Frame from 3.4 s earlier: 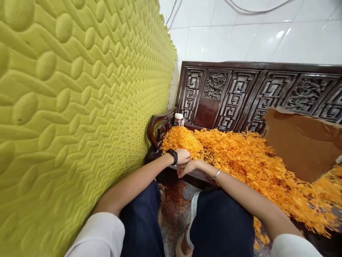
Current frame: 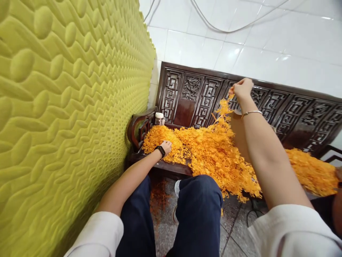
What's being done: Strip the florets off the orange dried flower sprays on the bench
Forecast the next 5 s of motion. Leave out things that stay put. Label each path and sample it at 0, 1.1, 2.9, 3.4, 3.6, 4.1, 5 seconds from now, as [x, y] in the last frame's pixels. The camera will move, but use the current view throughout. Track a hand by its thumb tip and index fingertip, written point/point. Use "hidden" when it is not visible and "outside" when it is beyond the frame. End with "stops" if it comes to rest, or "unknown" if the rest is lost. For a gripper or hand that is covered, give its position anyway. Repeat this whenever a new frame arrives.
orange flower spray: [224, 109] [211, 108] [168, 153] [166, 169] [169, 177] [165, 174] [166, 168]
left hand: [169, 151]/[170, 150] [204, 124]/[191, 110] [161, 120]/[176, 133] [164, 133]/[173, 145] [170, 138]/[178, 149] [171, 140]/[175, 150] [183, 121]/[185, 132]
right hand: [236, 83]/[236, 84] [217, 85]/[215, 88] [207, 134]/[212, 128] [209, 150]/[212, 139] [204, 159]/[207, 146] [203, 154]/[210, 141] [183, 132]/[183, 124]

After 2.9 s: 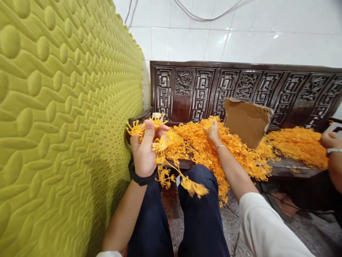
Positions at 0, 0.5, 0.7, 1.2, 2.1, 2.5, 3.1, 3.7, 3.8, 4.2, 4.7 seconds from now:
orange flower spray: [162, 151] [163, 167] [168, 174] [165, 172] [166, 166] [162, 162] [153, 168] [149, 167] [150, 167] [154, 164] [157, 160]
left hand: [148, 120]/[167, 130] [155, 132]/[167, 143] [163, 136]/[174, 145] [166, 138]/[172, 147] [176, 117]/[180, 128] [173, 127]/[172, 131] [165, 143]/[162, 151] [163, 144]/[161, 148] [163, 143]/[160, 148] [163, 141]/[161, 146] [165, 138]/[165, 145]
right hand: [205, 127]/[209, 120] [209, 142]/[211, 131] [206, 152]/[207, 138] [205, 147]/[209, 133] [178, 128]/[177, 120] [172, 127]/[176, 121] [162, 144]/[166, 143] [175, 124]/[178, 124] [174, 129]/[176, 127] [171, 136]/[170, 129] [163, 136]/[164, 136]

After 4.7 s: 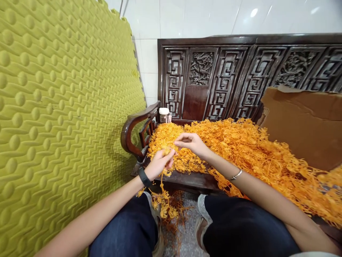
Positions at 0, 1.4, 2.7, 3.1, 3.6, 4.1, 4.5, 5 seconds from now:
orange flower spray: [162, 186] [145, 197] [161, 192] [161, 176] [158, 170] [162, 174] [159, 179] [161, 189]
left hand: [177, 149]/[176, 157] [172, 159]/[170, 169] [183, 161]/[185, 159] [179, 173]/[187, 169] [172, 175]/[184, 167] [177, 176]/[184, 180] [172, 169]/[177, 171] [185, 159]/[183, 170]
right hand: [173, 144]/[174, 143] [176, 137]/[174, 140] [187, 153]/[192, 154] [188, 161]/[194, 165] [184, 160]/[189, 166] [187, 163]/[196, 169] [208, 148]/[211, 150] [198, 145]/[197, 141]

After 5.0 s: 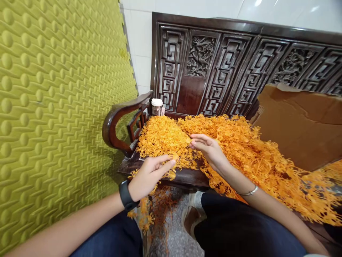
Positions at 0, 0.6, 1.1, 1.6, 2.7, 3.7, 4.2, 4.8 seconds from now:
orange flower spray: [147, 196] [159, 185] [155, 179] [152, 173] [161, 181] [131, 169] [148, 173] [155, 170]
left hand: [177, 161]/[174, 172] [183, 144]/[184, 148] [173, 163]/[170, 165] [169, 157]/[171, 159] [174, 143]/[172, 146] [159, 129]/[158, 136] [165, 139]/[165, 145] [172, 138]/[170, 145]
right hand: [193, 143]/[192, 138] [177, 129]/[178, 123] [164, 157]/[162, 154] [167, 149]/[167, 151] [177, 137]/[179, 140] [162, 179]/[163, 175] [172, 140]/[169, 140] [172, 135]/[170, 133]

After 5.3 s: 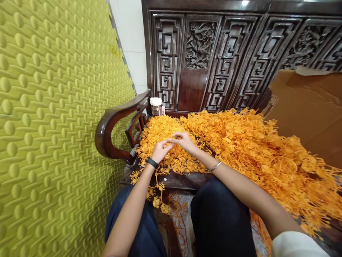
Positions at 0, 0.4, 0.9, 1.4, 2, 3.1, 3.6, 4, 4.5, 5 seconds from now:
orange flower spray: [156, 180] [156, 179] [158, 177] [154, 183] [156, 183] [161, 160] [148, 171] [149, 163] [151, 167] [145, 168]
left hand: [176, 145]/[173, 147] [173, 138]/[175, 141] [175, 143]/[175, 142] [165, 144]/[169, 149] [160, 141]/[163, 147] [172, 140]/[168, 138] [146, 144]/[144, 145] [142, 141]/[145, 139] [160, 151]/[149, 141] [162, 148]/[158, 157]
right hand: [167, 140]/[173, 142] [168, 136]/[172, 138] [172, 133]/[175, 134] [177, 132]/[182, 127] [161, 160]/[163, 155] [172, 135]/[175, 135] [184, 110]/[190, 108] [154, 140]/[153, 138] [157, 148]/[158, 147] [162, 144]/[161, 146]

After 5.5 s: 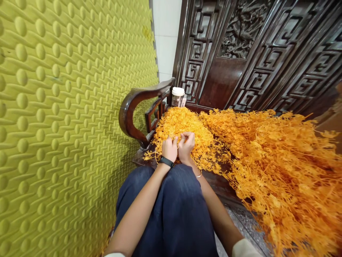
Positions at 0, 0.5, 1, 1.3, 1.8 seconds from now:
orange flower spray: [160, 151] [156, 149] [161, 157] [161, 160] [165, 161]
left hand: [177, 137]/[175, 143] [172, 136]/[170, 143] [164, 127]/[170, 133] [156, 126]/[163, 132] [177, 137]/[174, 137]
right hand: [183, 134]/[183, 137] [193, 132]/[192, 130] [180, 135]/[176, 136] [164, 147]/[169, 152] [177, 137]/[177, 137]

